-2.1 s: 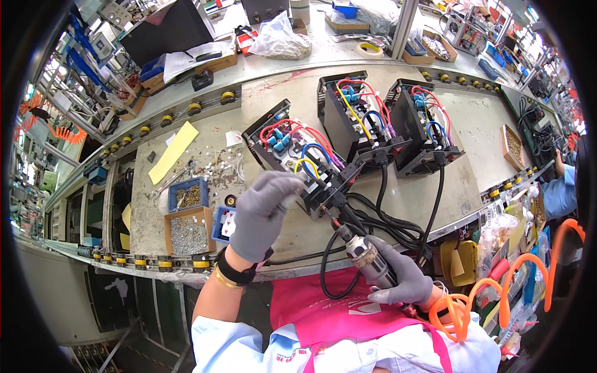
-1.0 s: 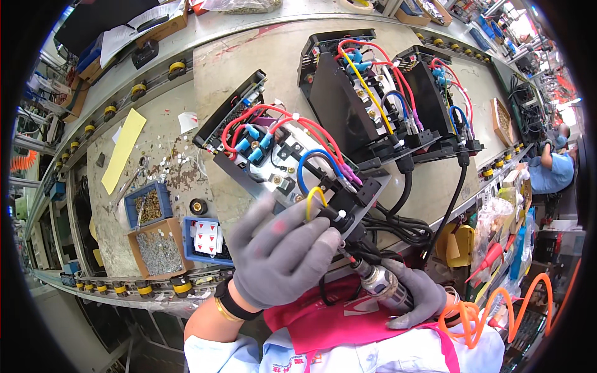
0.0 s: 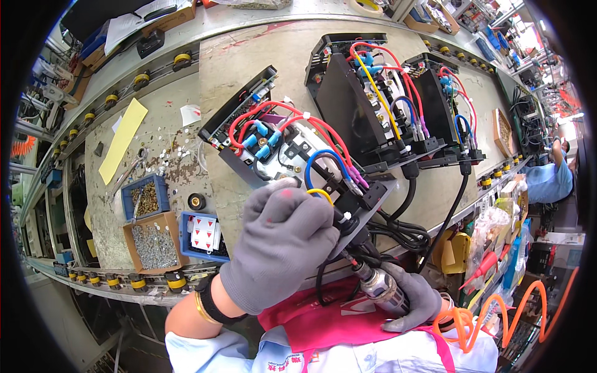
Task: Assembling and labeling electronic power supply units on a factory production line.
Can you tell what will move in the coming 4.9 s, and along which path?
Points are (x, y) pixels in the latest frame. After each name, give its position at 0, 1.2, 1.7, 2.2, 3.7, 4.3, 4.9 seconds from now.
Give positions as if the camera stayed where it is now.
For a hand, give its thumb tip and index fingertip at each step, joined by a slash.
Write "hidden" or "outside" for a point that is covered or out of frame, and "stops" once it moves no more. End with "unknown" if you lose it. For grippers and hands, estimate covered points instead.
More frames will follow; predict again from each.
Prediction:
left hand: (322, 241)/(326, 241) (163, 253)/(152, 244) (165, 253)/(158, 246) (161, 250)/(162, 252) (329, 238)/(325, 235) (315, 251)/(326, 230) (311, 255)/(331, 231)
right hand: (384, 328)/(379, 266) (388, 326)/(387, 256) (387, 325)/(387, 254) (388, 325)/(388, 253) (381, 326)/(381, 257) (381, 325)/(379, 256) (382, 327)/(384, 259)

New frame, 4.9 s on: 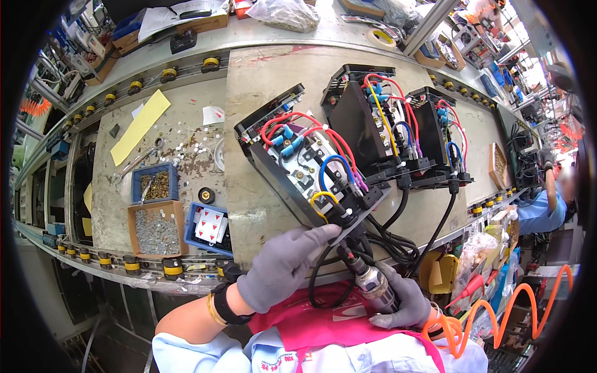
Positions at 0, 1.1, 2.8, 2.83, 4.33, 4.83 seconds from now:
pneumatic screwdriver: (373, 284) (374, 283) (378, 286) (382, 286) (406, 292) (398, 291)
black open power supply unit: (311, 165) (311, 165) (304, 156) (303, 154) (291, 118) (291, 118)
left hand: (315, 248)/(334, 227) (267, 254)/(253, 230) (313, 225)/(326, 211) (311, 220)/(323, 207) (294, 246)/(286, 229) (240, 226)/(232, 223)
right hand: (372, 328)/(377, 264) (373, 328)/(377, 262) (375, 332)/(385, 266) (378, 332)/(389, 267) (406, 334)/(405, 272) (400, 332)/(399, 271)

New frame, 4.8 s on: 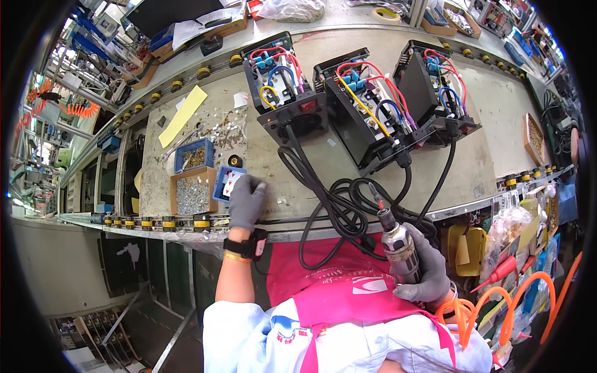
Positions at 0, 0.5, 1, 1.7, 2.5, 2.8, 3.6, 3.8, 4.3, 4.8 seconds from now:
pneumatic screwdriver: (399, 247) (385, 253) (387, 258) (399, 249) (409, 226) (406, 225) (406, 224) (405, 227) (407, 232) (408, 237)
left hand: (262, 185)/(256, 183) (307, 192)/(313, 187) (346, 194)/(354, 198) (368, 190)/(372, 194) (373, 170)/(385, 150) (346, 109)/(324, 77) (365, 126)/(369, 121) (374, 157)/(381, 150) (368, 157)/(381, 154) (372, 164)/(375, 160)
right hand: (397, 296)/(404, 226) (385, 299)/(392, 232) (386, 299)/(392, 237) (394, 292)/(405, 227) (403, 269)/(413, 207) (401, 268)/(409, 208) (400, 268)/(408, 209) (401, 270)/(409, 210) (400, 274)/(412, 216) (400, 279)/(410, 223)

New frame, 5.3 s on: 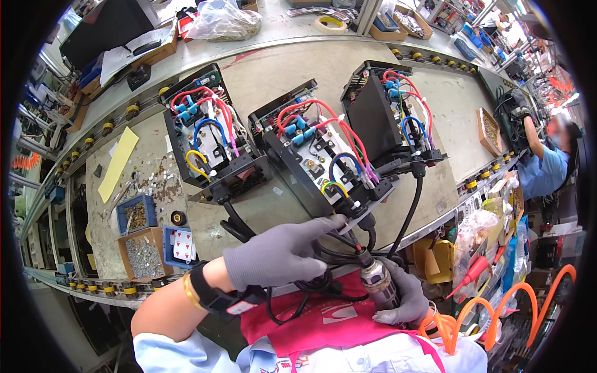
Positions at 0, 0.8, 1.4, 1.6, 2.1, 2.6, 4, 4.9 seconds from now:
pneumatic screwdriver: (377, 279) (381, 276) (377, 277) (379, 278) (374, 279) (377, 280) (377, 277) (366, 271)
left hand: (312, 264)/(335, 222) (230, 278)/(224, 270) (220, 270)/(217, 267) (262, 261)/(258, 253) (342, 222)/(341, 214) (329, 232)/(342, 218) (336, 244)/(345, 211) (325, 223)/(331, 208)
right hand: (376, 322)/(375, 260) (381, 317)/(378, 257) (378, 318)/(376, 258) (377, 319)/(375, 259) (375, 320)/(375, 259) (376, 321)/(374, 260) (374, 318)/(379, 254) (363, 304)/(368, 249)

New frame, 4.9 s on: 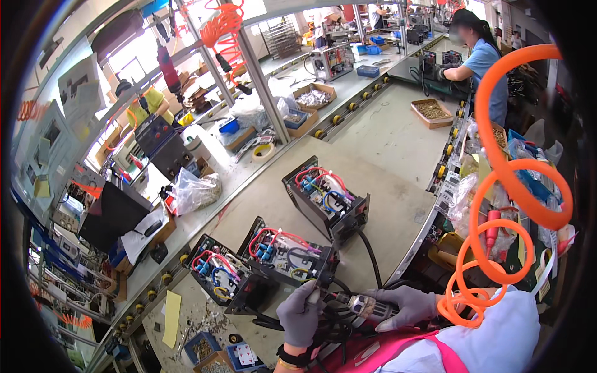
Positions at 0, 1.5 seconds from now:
pneumatic screwdriver: (368, 308) (403, 295)
black open power supply unit: (287, 256) (267, 246)
left hand: (317, 294)/(315, 283) (327, 265)/(310, 244)
right hand: (378, 331)/(363, 292) (417, 325)/(396, 280)

